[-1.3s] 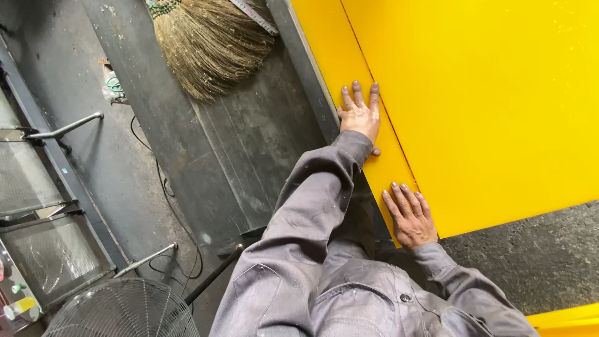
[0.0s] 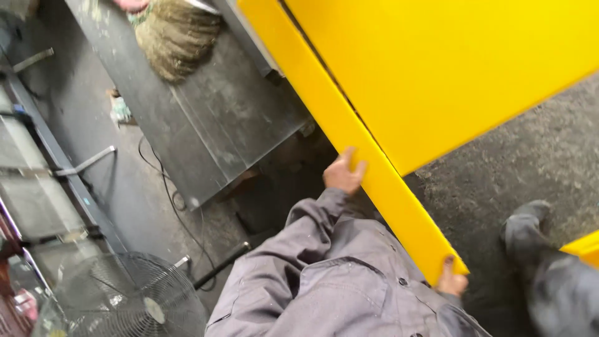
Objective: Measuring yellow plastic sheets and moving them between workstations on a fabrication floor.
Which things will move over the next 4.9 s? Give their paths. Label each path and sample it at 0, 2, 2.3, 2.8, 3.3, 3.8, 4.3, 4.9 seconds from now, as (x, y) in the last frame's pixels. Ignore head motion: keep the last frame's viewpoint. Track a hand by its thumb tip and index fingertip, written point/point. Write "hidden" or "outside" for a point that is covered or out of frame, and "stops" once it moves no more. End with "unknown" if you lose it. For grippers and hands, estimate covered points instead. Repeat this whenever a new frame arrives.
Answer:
long yellow plastic strip: (342, 126) outside outside outside outside hidden hidden hidden
left hand: (366, 165)/(354, 148) outside outside (557, 156)/(556, 160) (353, 181)/(353, 178) (336, 239)/(335, 234) (323, 263)/(323, 257) (238, 137)/(234, 140)

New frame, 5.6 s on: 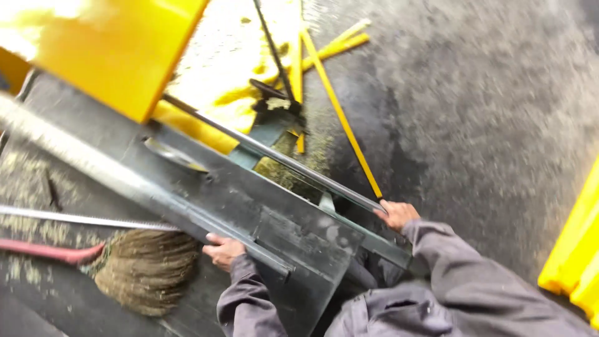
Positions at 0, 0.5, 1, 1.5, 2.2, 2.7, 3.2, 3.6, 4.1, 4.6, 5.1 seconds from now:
left hand: (210, 234)/(213, 245) (208, 237)/(212, 250) (206, 241)/(211, 254) (206, 240)/(211, 251) (211, 243)/(216, 255) (217, 236)/(222, 247) (220, 235)/(222, 246) (221, 234)/(221, 245) (221, 233)/(225, 245) stops
right hand: (376, 212)/(384, 207) (375, 221)/(384, 218) (375, 221)/(384, 220) (377, 218)/(387, 219) (381, 215)/(389, 214) (387, 211)/(395, 210) (394, 204)/(404, 204) stops

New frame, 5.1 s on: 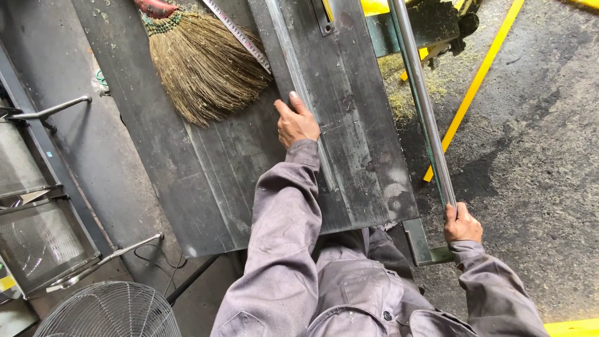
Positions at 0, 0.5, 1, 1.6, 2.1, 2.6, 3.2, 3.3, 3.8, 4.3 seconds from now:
long yellow plastic strip: hidden hidden hidden (305, 38) (305, 38) (305, 38) (305, 38) (305, 38) (305, 38) (318, 59)
large yellow plastic sheet: (361, 27) (361, 27) (361, 27) (361, 27) (361, 27) (361, 27) outside outside (418, 32) (432, 67)
left hand: (293, 93)/(285, 103) (292, 93)/(281, 102) (292, 93)/(279, 100) (292, 92)/(281, 100) (292, 90)/(281, 95) (292, 90)/(283, 92) (291, 88)/(281, 87) (292, 89)/(282, 87) (294, 93)/(276, 85) (333, 91)/(316, 61)
right hand: (449, 204)/(453, 212) (450, 204)/(454, 211) (449, 204)/(453, 212) (449, 205)/(454, 212) (452, 201)/(457, 209) (424, 108)/(424, 96) (367, 20)/outside (369, 27)/outside (382, 70)/(396, 39) (392, 99)/(406, 70)

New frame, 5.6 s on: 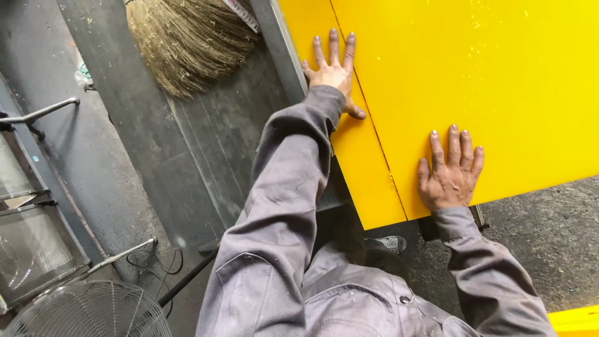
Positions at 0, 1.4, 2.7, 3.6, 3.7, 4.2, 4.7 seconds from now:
long yellow plastic strip: (332, 84) (336, 117) (472, 223) outside outside hidden hidden
left hand: (362, 117)/(349, 34) (377, 184)/(367, 114) (517, 225)/(515, 216) (586, 169)/(590, 139) (489, 126)/(483, 104) (345, 163)/(347, 168) (333, 201)/(339, 208)
right hand: (421, 161)/(433, 134) (391, 248)/(393, 260) outside/(374, 331) (516, 309)/(514, 306) (483, 285)/(474, 281) (483, 262)/(475, 259) (487, 215)/(485, 213)

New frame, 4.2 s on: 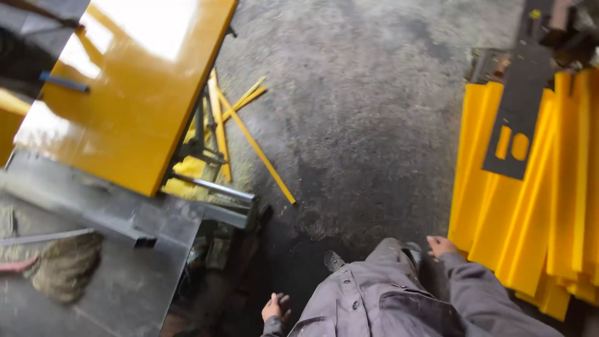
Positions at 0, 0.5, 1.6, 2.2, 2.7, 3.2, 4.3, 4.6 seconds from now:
left hand: (271, 290)/(279, 290) (295, 322)/(306, 321) (175, 274)/(185, 281) (186, 272)/(196, 283) (178, 273)/(188, 284) (176, 269)/(187, 278) (171, 265)/(182, 274) (171, 265)/(183, 273)
right hand: (425, 238)/(425, 240) (374, 217)/(377, 215) (294, 220)/(291, 208) (305, 233)/(306, 224) (305, 232)/(306, 220) (311, 214)/(306, 202) (313, 212)/(309, 200) (311, 213)/(311, 202)

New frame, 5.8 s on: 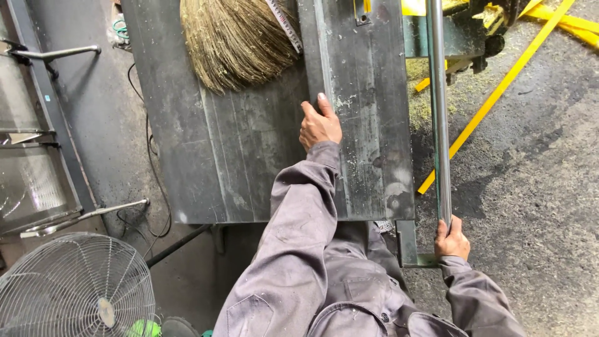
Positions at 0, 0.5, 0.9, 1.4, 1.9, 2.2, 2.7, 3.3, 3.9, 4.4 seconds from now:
left hand: (321, 95)/(310, 105) (321, 95)/(311, 106) (323, 91)/(314, 105) (320, 89)/(314, 102) (321, 90)/(313, 103) (321, 89)/(313, 102) (322, 91)/(312, 101) (322, 87)/(311, 97) (325, 86)/(307, 91) (331, 87)/(315, 95)
right hand: (440, 221)/(448, 217) (440, 222)/(448, 220) (442, 220)/(450, 223) (443, 218)/(450, 221) (444, 218)/(452, 223) (445, 217)/(451, 223) (445, 219)/(451, 224) (445, 215)/(450, 219) (446, 216)/(451, 220) (460, 192)/(472, 183)

